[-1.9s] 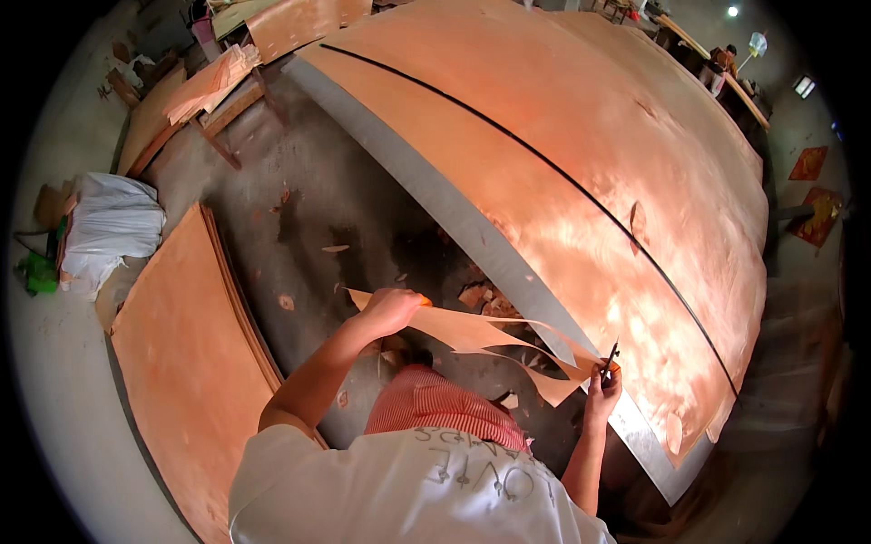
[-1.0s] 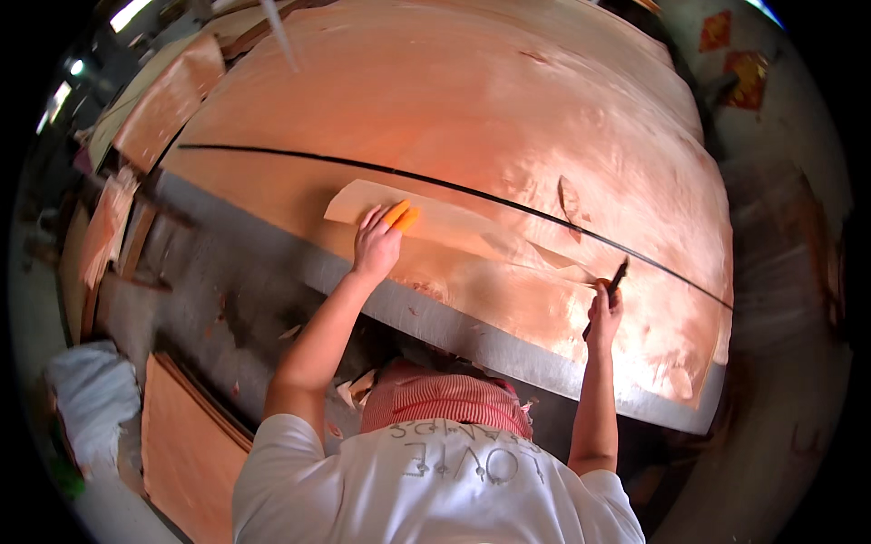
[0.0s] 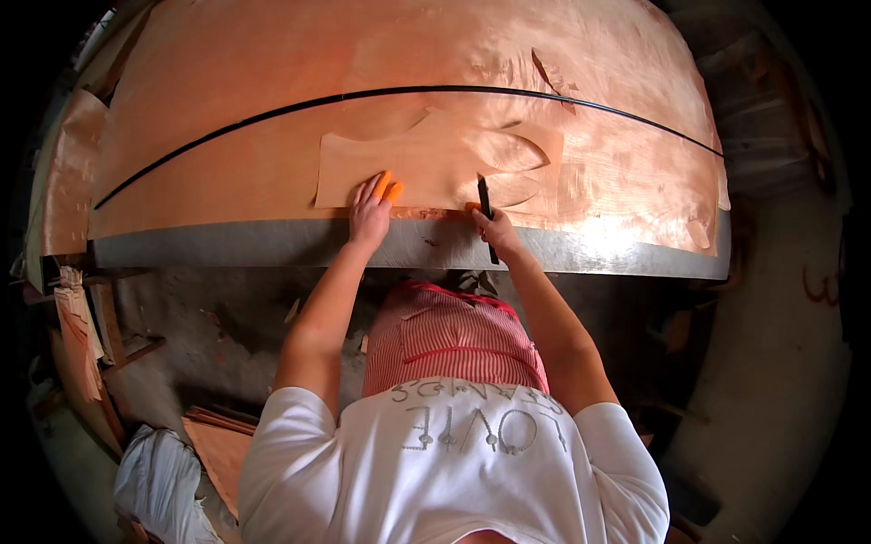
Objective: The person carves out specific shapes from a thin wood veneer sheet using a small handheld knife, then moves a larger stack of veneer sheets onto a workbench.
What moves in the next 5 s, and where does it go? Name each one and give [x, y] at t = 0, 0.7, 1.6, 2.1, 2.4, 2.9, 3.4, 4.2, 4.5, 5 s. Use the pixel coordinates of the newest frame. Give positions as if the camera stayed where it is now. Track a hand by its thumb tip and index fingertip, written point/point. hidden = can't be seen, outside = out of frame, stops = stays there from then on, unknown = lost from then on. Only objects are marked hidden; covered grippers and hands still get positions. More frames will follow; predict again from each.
veneer scrap with leaf-shaped cutouts: [435, 166] [439, 175] [438, 175] [437, 169] [435, 169] [433, 172] [439, 178] [446, 175] [420, 136] [379, 49]
small black knife: [486, 211] [480, 216] [429, 232] [442, 209] [434, 209] [450, 211] [477, 254] [439, 231] [430, 233] [438, 228]
left hand: [392, 204]/[396, 187] [405, 221]/[400, 196] [401, 211]/[397, 192] [414, 216]/[400, 191] [412, 216]/[397, 192] [410, 217]/[397, 193] [411, 217]/[397, 195] [376, 169]/[374, 158] [342, 108]/[336, 108] [221, 15]/[256, 4]
right hand: [472, 212]/[469, 214] [472, 223]/[476, 225] [442, 254]/[432, 233] [456, 211]/[446, 205] [458, 210]/[443, 210] [464, 211]/[463, 210] [479, 267]/[482, 245] [449, 243]/[440, 222] [445, 246]/[430, 221] [446, 236]/[436, 217]

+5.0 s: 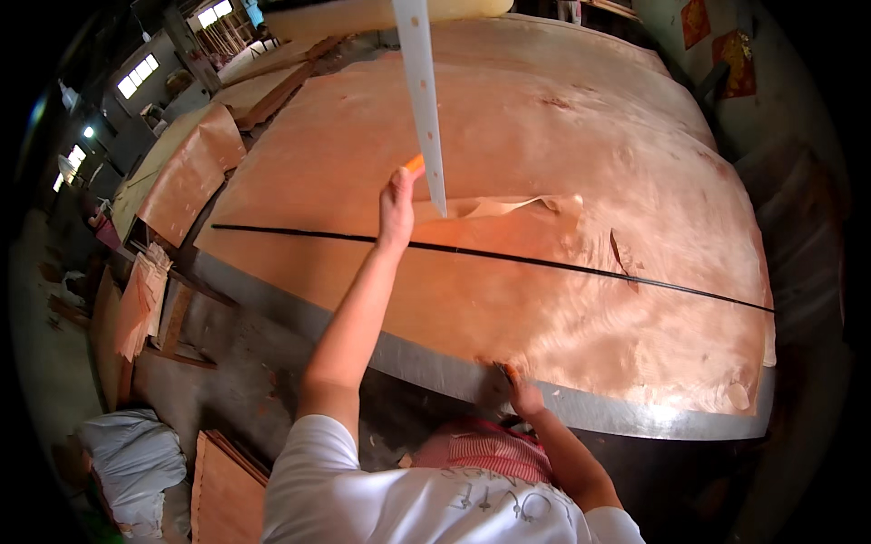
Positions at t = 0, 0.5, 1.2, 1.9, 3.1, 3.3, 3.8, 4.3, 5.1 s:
small black knife: [508, 377] [507, 373] [544, 416] [574, 409] [647, 450] [663, 463] [615, 445] [526, 364] [533, 379]
long white perforated tape: [423, 102] [376, 137] [485, 254] [553, 332] [418, 239] stops
short white tape strip: hidden hidden hidden hidden [587, 467] [602, 483] [577, 454] [515, 394] [519, 382]
left hand: [401, 172]/[422, 168] [410, 244]/[429, 228] [492, 420]/[492, 417] [545, 395]/[553, 378] [456, 347]/[462, 340] [496, 398]/[495, 369] [504, 404]/[506, 371] stops
right hand: [512, 385]/[508, 368] [509, 383]/[509, 364] [512, 419]/[497, 417] [548, 415]/[537, 415] [622, 464]/[611, 460] [635, 477]/[629, 472] [596, 458]/[584, 458] [515, 370]/[514, 375] [524, 389]/[524, 393]

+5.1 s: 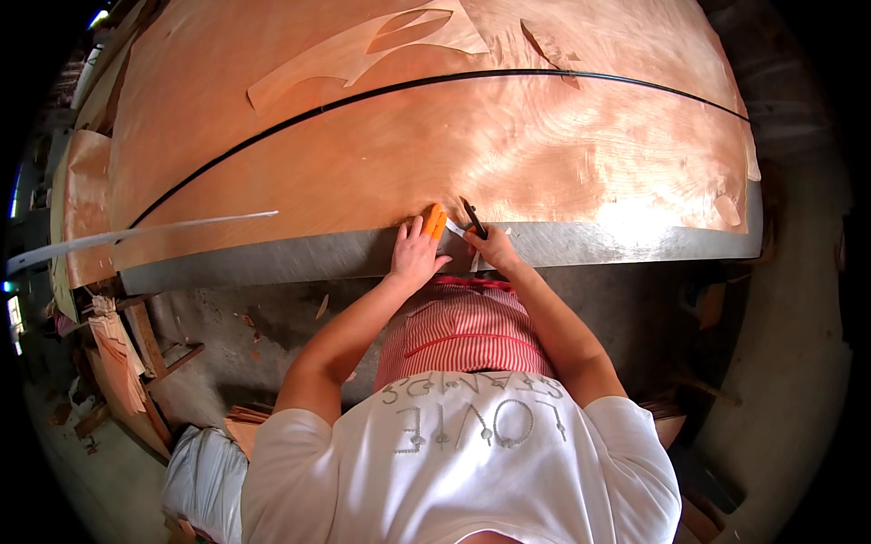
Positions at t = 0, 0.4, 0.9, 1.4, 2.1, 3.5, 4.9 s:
small black knife: [474, 220] [493, 210] [427, 206] [431, 207] [585, 296] [740, 272] [749, 231]
short white tape strip: [457, 230] [479, 226] [410, 219] [441, 251] [568, 283] [734, 263] [740, 233]
left hand: [445, 263]/[435, 229] [446, 262]/[434, 235] [404, 248]/[385, 221] [428, 255]/[409, 219] [375, 266]/[360, 247] [719, 242]/[728, 219] [730, 240]/[731, 219]
right hand: [466, 236]/[468, 239] [489, 226]/[492, 231] [418, 222]/[423, 229] [438, 223]/[444, 223] [576, 291]/[570, 298] [735, 269]/[732, 273] [746, 238]/[742, 241]

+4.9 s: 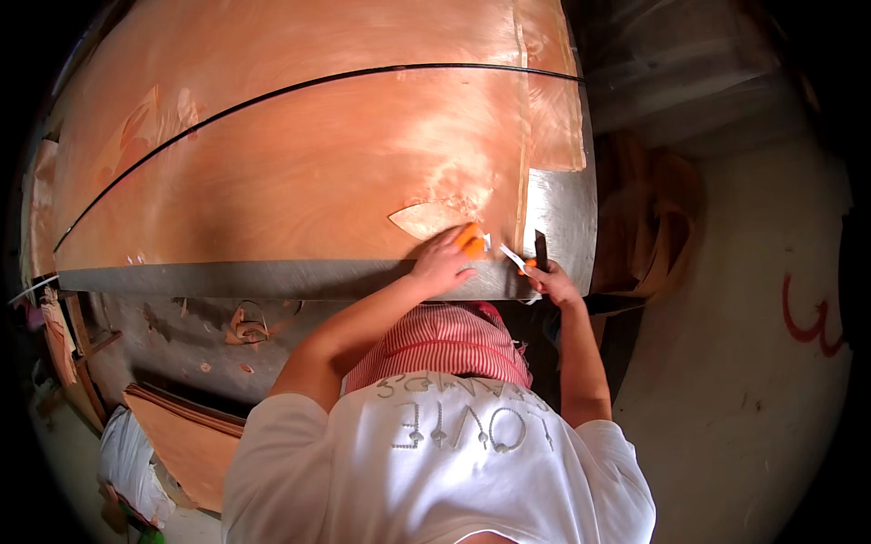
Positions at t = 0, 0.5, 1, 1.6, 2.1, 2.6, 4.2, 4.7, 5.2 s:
small black knife: [542, 256] [459, 206] [472, 219] [467, 258] [445, 222] [410, 213] [410, 290] [410, 262] [411, 266]
large thin veneer sheet: [293, 116] [293, 116] [293, 116] [293, 116] [293, 116] [293, 116] [262, 85] [252, 111] [192, 131]
short white tape strip: [516, 258] [437, 208] [454, 228] [456, 263] [422, 226] [419, 249] hidden hidden hidden
small oval veneer offcut: hidden hidden hidden hidden hidden hidden [376, 264] [382, 277] [361, 281]
left hand: [473, 272]/[477, 238] [425, 247]/[425, 224] [422, 233]/[421, 223] [434, 283]/[440, 254] [415, 269]/[410, 240] [403, 260]/[390, 225] [351, 156]/[347, 148] [353, 291]/[359, 279] [192, 260]/[208, 256]
right hand: [526, 268]/[522, 272] [442, 219]/[444, 227] [465, 235]/[465, 242] [463, 273]/[467, 275] [432, 233]/[432, 236] [402, 228]/[406, 231] [429, 286]/[418, 273] [422, 267]/[406, 254] [396, 264]/[393, 255]

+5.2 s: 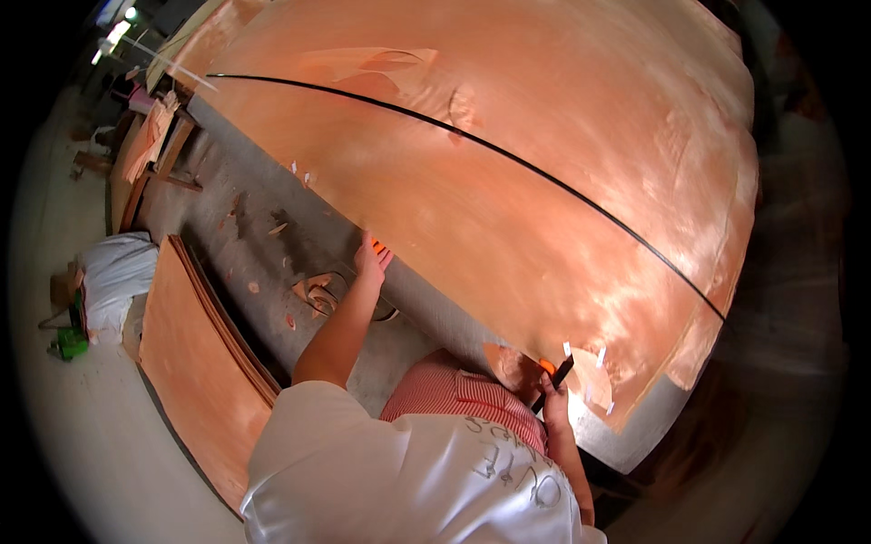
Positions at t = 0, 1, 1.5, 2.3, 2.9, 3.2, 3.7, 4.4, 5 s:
veneer scrap with leaf-shaped cutouts: [361, 64] [361, 64] [361, 64] [361, 64] [361, 64] [361, 64] [329, 97] [357, 45] [337, 6]
small black knife: [554, 382] [552, 369] [593, 388] [474, 203] [487, 190] [481, 197] [477, 185] [454, 210] [486, 170]
long black rod: [497, 150] [497, 150] [497, 150] [342, 146] [363, 2] stops
large thin veneer sheet: [497, 156] [484, 141] [424, 117] [373, 48] [365, 58] [364, 50] [355, 43] [400, 50] [373, 37]
left hand: [368, 229]/[380, 236] [384, 215]/[386, 215] [412, 256]/[416, 268] [341, 134]/[346, 147] [320, 113]/[304, 100] [305, 130]/[294, 113] [301, 121]/[299, 96] [355, 42]/[354, 26] [325, 74]/[320, 58]
right hand: [546, 374]/[544, 364] [551, 356]/[549, 351] [588, 377]/[592, 373] [470, 192]/[472, 191] [486, 187]/[503, 177] [477, 197]/[495, 185] [468, 182]/[486, 170] [450, 216]/[466, 198] [481, 170]/[503, 158]

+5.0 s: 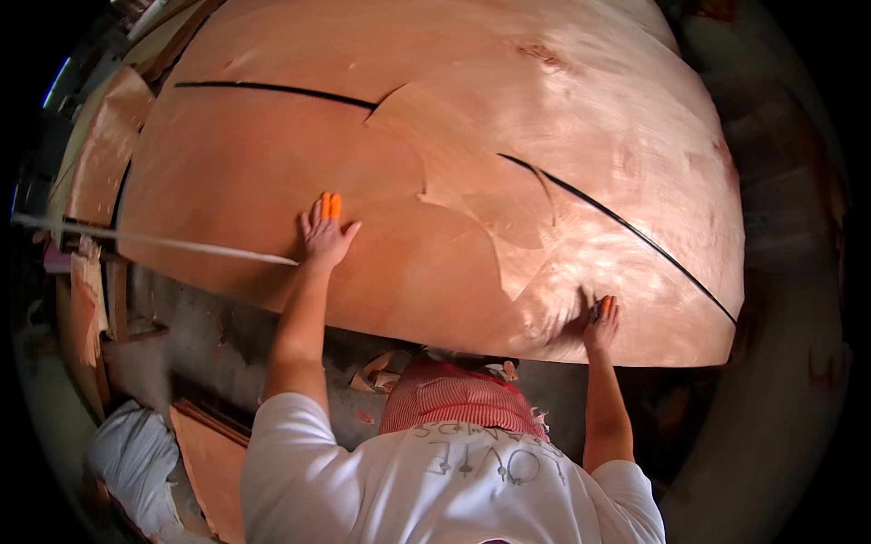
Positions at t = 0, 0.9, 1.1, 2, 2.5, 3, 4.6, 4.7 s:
veneer scrap with leaf-shaped cutouts: [470, 177] [470, 177] [470, 177] [515, 204] [513, 212] [526, 221] [754, 193] [761, 195]
small black knife: [596, 313] [615, 251] [622, 233] [629, 254] [675, 231] [658, 302] [723, 310] [722, 303]
long black rod: [504, 155] [548, 185] [570, 169] [609, 188] [490, 117] stops
large thin veneer sheet: [442, 177] [504, 135] [508, 139] [537, 132] [507, 137] [572, 139] [705, 156] [705, 156]
left hand: [354, 226]/[331, 199] [399, 264]/[377, 233] [399, 265]/[378, 233] [408, 220]/[381, 220] [395, 218]/[371, 216] [401, 181]/[396, 183] [700, 200]/[698, 194] [699, 214]/[698, 205]
right hand: [592, 314]/[608, 298] [613, 235]/[606, 231] [622, 221]/[615, 217] [628, 241]/[625, 237] [670, 218]/[663, 210] [655, 292]/[649, 284] [719, 310]/[715, 304] [720, 301]/[718, 296]

